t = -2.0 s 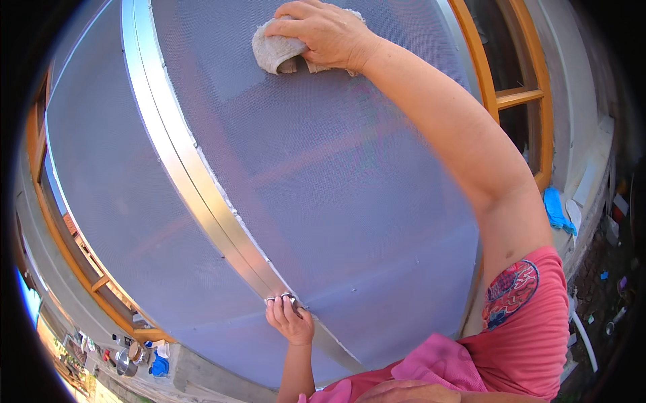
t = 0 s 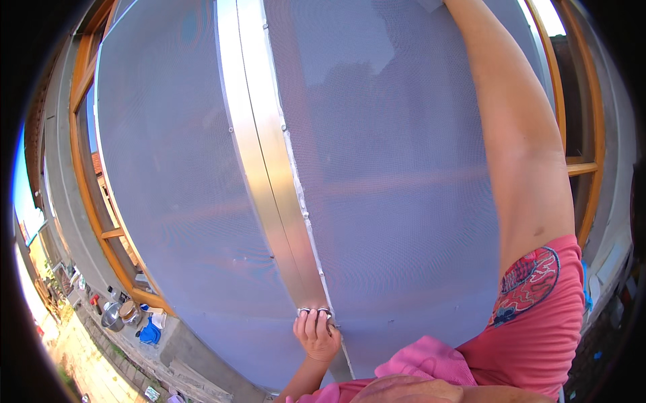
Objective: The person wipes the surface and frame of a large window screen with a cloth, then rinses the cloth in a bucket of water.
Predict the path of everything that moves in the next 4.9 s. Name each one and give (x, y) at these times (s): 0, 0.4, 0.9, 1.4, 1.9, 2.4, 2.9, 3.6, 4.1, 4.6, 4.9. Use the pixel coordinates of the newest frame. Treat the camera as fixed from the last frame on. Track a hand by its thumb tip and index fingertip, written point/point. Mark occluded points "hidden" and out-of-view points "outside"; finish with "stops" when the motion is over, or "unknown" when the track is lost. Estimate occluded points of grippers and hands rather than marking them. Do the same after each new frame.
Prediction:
grey cleaning cloth: (431, 4) (313, 67) (378, 193) (394, 206) (518, 179) (426, 291) (490, 237) (456, 303) (509, 263) (476, 320) (491, 286)
right hand: outside (322, 72)/(301, 52) (391, 199)/(367, 198) (403, 212)/(383, 205) (513, 170)/(519, 147) (435, 298)/(420, 299) (486, 247)/(499, 229) (471, 297)/(457, 283) (509, 256)/(524, 240) (470, 321)/(487, 311) (483, 294)/(502, 279)

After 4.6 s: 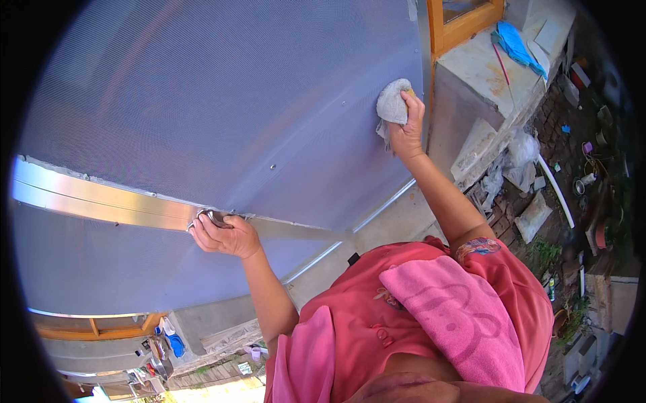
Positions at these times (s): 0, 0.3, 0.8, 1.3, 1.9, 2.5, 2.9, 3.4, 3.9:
grey cleaning cloth: (394, 106) (385, 61) (402, 116) (423, 80) (429, 86) (429, 52) outside (432, 1) outside
right hand: (387, 110)/(402, 91) (381, 74)/(395, 48) (398, 116)/(412, 102) (422, 78)/(427, 64) (430, 86)/(429, 71) (437, 60)/(427, 38) (439, 10)/outside (450, 13)/outside outside

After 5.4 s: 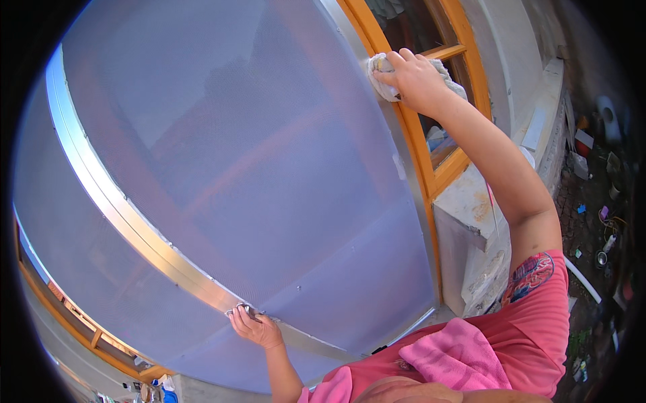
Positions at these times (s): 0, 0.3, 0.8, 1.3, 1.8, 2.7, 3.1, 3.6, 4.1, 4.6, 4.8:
grey cleaning cloth: (388, 78) (417, 139) (401, 112) (423, 196) (430, 243) (297, 316) (267, 334) (245, 305) (241, 301) (243, 301) (253, 311)
left hand: (251, 313)/(239, 307) (254, 312)/(240, 305) (254, 311)/(240, 305) (254, 312)/(238, 305) (255, 313)/(239, 305) (319, 339)/(275, 318) (269, 335)/(250, 325) (257, 314)/(234, 297) (255, 310)/(230, 295) (255, 311)/(231, 295) (264, 319)/(242, 303)
right hand: (402, 89)/(378, 73) (430, 152)/(413, 140) (415, 128)/(397, 107) (430, 207)/(419, 187) (429, 239)/(427, 222) (301, 323)/(296, 295) (297, 324)/(281, 309) (302, 304)/(287, 303) stops

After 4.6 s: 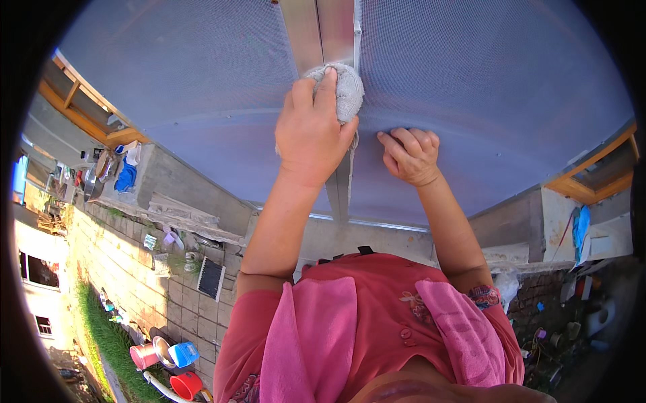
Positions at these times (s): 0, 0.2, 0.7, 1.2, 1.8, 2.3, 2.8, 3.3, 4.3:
grey cleaning cloth: (340, 93) (338, 113) (319, 167) (286, 160) (336, 101) (333, 107) (335, 108) (334, 108) (319, 115)
left hand: (344, 116)/(334, 74) (343, 132)/(335, 94) (315, 169)/(317, 144) (285, 161)/(278, 131) (334, 125)/(348, 81) (325, 130)/(347, 90) (324, 131)/(351, 95) (325, 132)/(348, 94) (315, 134)/(323, 91)
right hand: (392, 147)/(381, 137) (393, 147)/(382, 137) (373, 151)/(366, 140) (318, 146)/(309, 139) (318, 151)/(300, 141) stops

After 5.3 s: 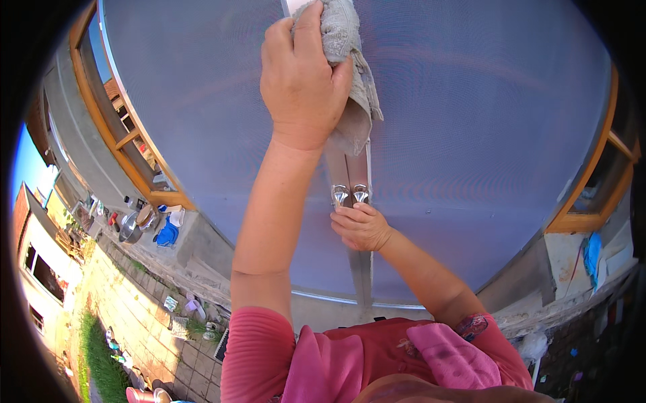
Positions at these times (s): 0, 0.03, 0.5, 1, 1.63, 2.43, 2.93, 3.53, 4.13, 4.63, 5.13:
grey cleaning cloth: (346, 60) (344, 56) (342, 70) (348, 38) (339, 48) (360, 150) (321, 220) (323, 268) (362, 300) (360, 267) (358, 285)
left hand: (340, 54)/(322, 10) (339, 45)/(318, 4) (338, 52)/(315, 21) outside outside (358, 135)/(353, 104) (320, 205)/(318, 179) (314, 256)/(314, 246) (356, 284)/(355, 282) (354, 248)/(354, 247) (356, 269)/(354, 272)
right hand: (345, 233)/(337, 228) (345, 234)/(337, 228) (345, 235)/(336, 226) (345, 233)/(337, 227) (342, 234)/(336, 227) (345, 235)/(336, 226) (360, 250)/(353, 248) (407, 293)/(402, 286) (425, 315)/(424, 306) (422, 330)/(421, 322) (420, 334)/(418, 327)

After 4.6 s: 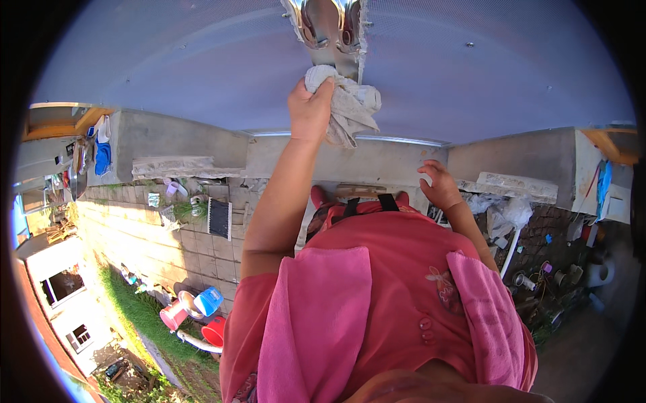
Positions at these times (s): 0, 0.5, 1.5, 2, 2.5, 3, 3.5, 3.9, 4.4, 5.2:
grey cleaning cloth: (343, 103) (340, 122) (327, 133) (320, 130) (323, 128) (324, 125) (324, 125) (319, 126) (322, 123) (328, 147)
left hand: (330, 78)/(330, 76) (334, 102)/(332, 105) (327, 112)/(320, 107) (320, 113)/(313, 106) (329, 115)/(332, 110) (330, 111)/(332, 103) (333, 112)/(337, 102) (331, 120)/(330, 112) (333, 121)/(336, 105) (340, 149)/(346, 128)
right hand: (423, 180)/(421, 170) (420, 186)/(418, 177) (445, 237)/(447, 229) (435, 231)/(436, 226) (396, 228)/(398, 222) (424, 199)/(427, 193) (378, 242)/(382, 237) (379, 248)/(383, 243) (365, 249)/(368, 245) (375, 213)/(384, 205)

